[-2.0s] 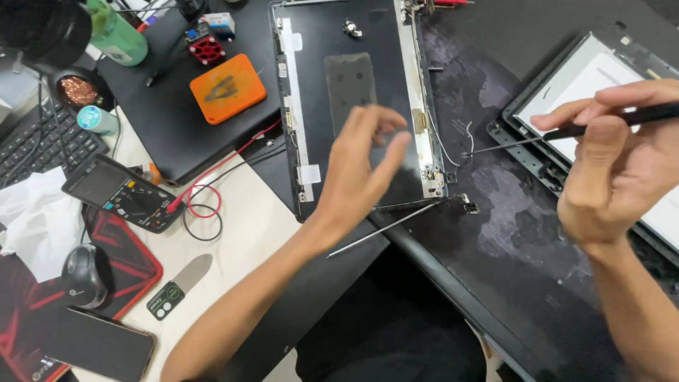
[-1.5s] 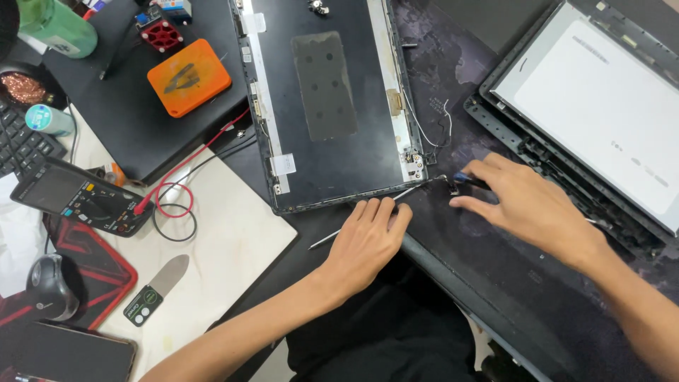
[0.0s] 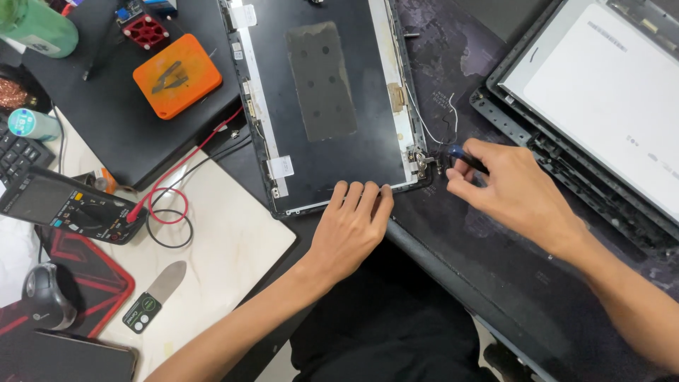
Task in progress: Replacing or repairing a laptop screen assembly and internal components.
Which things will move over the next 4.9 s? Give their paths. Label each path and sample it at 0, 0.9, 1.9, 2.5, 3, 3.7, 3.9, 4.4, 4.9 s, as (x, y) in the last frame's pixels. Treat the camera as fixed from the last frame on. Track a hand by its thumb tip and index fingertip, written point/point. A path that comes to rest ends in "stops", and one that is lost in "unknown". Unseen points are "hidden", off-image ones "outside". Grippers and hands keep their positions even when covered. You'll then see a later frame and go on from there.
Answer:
black screwdriver with blue cap: (477, 164) (487, 154) (482, 155) (493, 149) (497, 160) (501, 134) (491, 135) (481, 148) (471, 155)
left hand: (373, 211)/(381, 184) (381, 216)/(384, 180) (395, 216)/(386, 182) (377, 219)/(387, 183) (373, 209)/(389, 186) (318, 218)/(322, 190) (293, 236)/(291, 206) (290, 241)/(289, 219) (288, 236)/(291, 211)
right hand: (450, 181)/(465, 169) (451, 171)/(472, 158) (484, 162)/(534, 150) (497, 155)/(544, 137) (497, 156)/(572, 141) (517, 135)/(564, 109) (507, 142)/(536, 107) (494, 149)/(526, 124) (495, 153)/(537, 146)

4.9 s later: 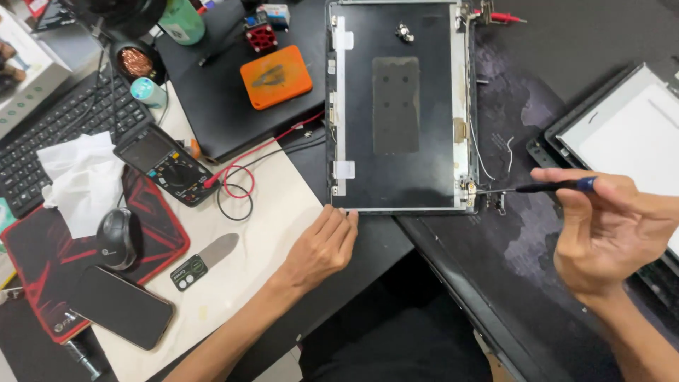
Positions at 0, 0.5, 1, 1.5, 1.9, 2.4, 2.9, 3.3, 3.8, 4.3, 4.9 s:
black screwdriver with blue cap: (539, 188) (579, 164) outside (426, 30) (452, 53) (477, 75) (484, 86) (487, 87) (483, 86) (484, 84) (469, 100)
small magnet with cluster of screws: (404, 34) (404, 34) (404, 34) (409, 30) (402, 50) (419, 71) (426, 87) (431, 87) (435, 88) (434, 83) (420, 63)
left hand: (342, 232)/(351, 209) (357, 227)/(358, 209) (397, 91)/(386, 83) (380, 79)/(372, 79) (377, 70)/(381, 47) (403, 92)/(409, 51) (408, 102)/(416, 71) (412, 97)/(420, 74) (409, 88)/(420, 87) (407, 85)/(416, 78) (397, 89)/(403, 65)
right hand: (563, 190)/(608, 189) (581, 162)/(645, 130) (487, 5)/outside (410, 44)/(421, 39) (419, 59)/(425, 57) (437, 89)/(434, 92) (444, 101)/(433, 101) (452, 99)/(437, 104) (464, 93)/(445, 112) (467, 92)/(444, 108) (446, 83)/(434, 102)

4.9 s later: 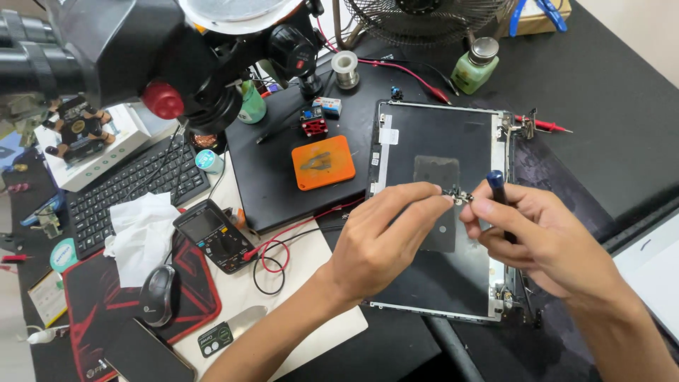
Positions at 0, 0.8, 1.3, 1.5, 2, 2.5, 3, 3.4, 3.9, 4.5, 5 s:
black screwdriver with blue cap: (507, 223) (485, 177) (487, 172) (507, 154) (527, 141) (526, 142) (524, 142) (521, 144) (518, 144) (468, 237) (423, 299)
thin metal hinge rail: (433, 312) (433, 312) (433, 312) (433, 312) (433, 312) (433, 312) (433, 312) (433, 312) (433, 312) (433, 312) (426, 296)
small magnet with cluster of screws: (458, 195) (444, 170) stops
left hand: (435, 214)/(442, 199) (408, 176)/(401, 169) (408, 177)/(403, 173) (405, 175)/(402, 171) (410, 178)/(407, 173) (412, 181)/(410, 176) (421, 194)/(415, 185) (426, 200)/(421, 176) (377, 141)/(385, 139) (351, 250)/(350, 236) (363, 285)/(371, 267)
right hand: (484, 204)/(470, 217) (460, 174)/(451, 183) (461, 171)/(475, 171) (498, 154)/(495, 133) (543, 139)/(565, 125) (546, 139)/(564, 122) (541, 135)/(563, 109) (539, 135)/(560, 115) (540, 142)/(565, 117) (470, 240)/(495, 209) (431, 299)/(473, 303)

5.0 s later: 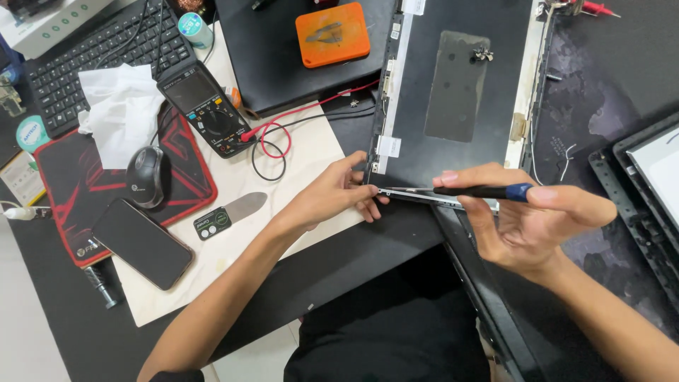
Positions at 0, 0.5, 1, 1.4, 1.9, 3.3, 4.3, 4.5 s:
black screwdriver with blue cap: (456, 191) (450, 203) (444, 204) (433, 196) (404, 195) (397, 204) (478, 161) (596, 20)
right hand: (463, 193)/(522, 191) (451, 207)/(456, 193) (444, 212)/(444, 195) (433, 201)/(478, 197) (403, 206)/(422, 177) (400, 218)/(425, 200) (476, 158)/(522, 125) (602, 32)/outside

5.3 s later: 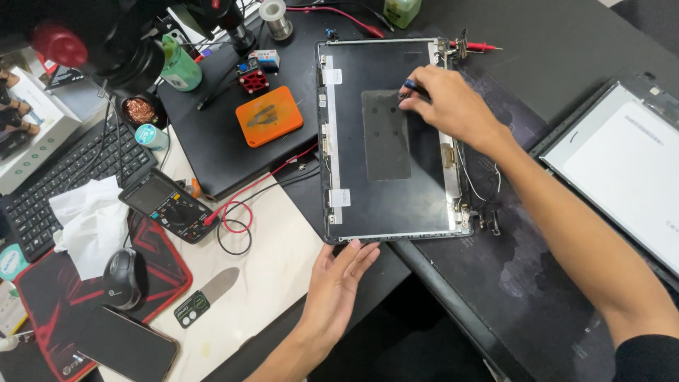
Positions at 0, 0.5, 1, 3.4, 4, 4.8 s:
black screwdriver with blue cap: (419, 91) (521, 131) (512, 199) (469, 221) outside outside
thin metal hinge rail: (398, 237) (392, 241) (314, 201) (303, 116) stops
small magnet with cluster of screws: (402, 98) hidden hidden (429, 216) stops
LCD screen panel: (626, 170) (626, 170) (626, 170) (626, 170) (626, 170) outside
left hand: (353, 243)/(358, 229) (339, 226)/(335, 208) (280, 137)/(289, 126) unknown
right hand: (404, 103)/(412, 91) (476, 103)/(471, 106) (481, 168)/(473, 169) (469, 241)/(461, 207) (665, 167)/(673, 150) outside

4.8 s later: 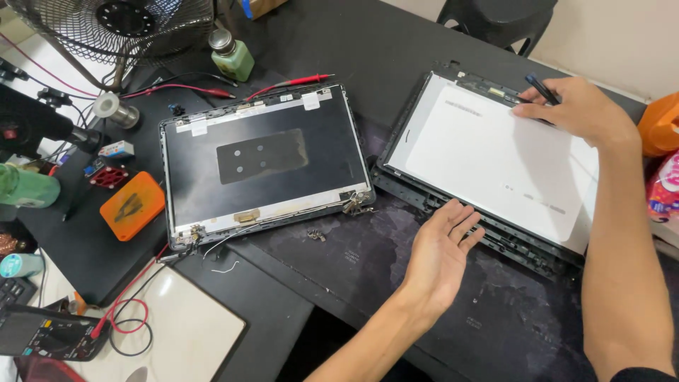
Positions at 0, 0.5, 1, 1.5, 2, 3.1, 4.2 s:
black screwdriver with blue cap: (547, 93) (509, 148) (457, 224) (353, 259) (338, 244) (334, 252) (351, 247)
LCD screen panel: (496, 159) (429, 170) (132, 287) (145, 196) (122, 184) (138, 181) (133, 190)
left hand: (449, 207)/(463, 199) (453, 201)/(464, 195) (351, 182)/(382, 166) (207, 198)/(227, 199) (191, 203)/(207, 206) (197, 204)/(213, 206) (207, 206)/(221, 208)

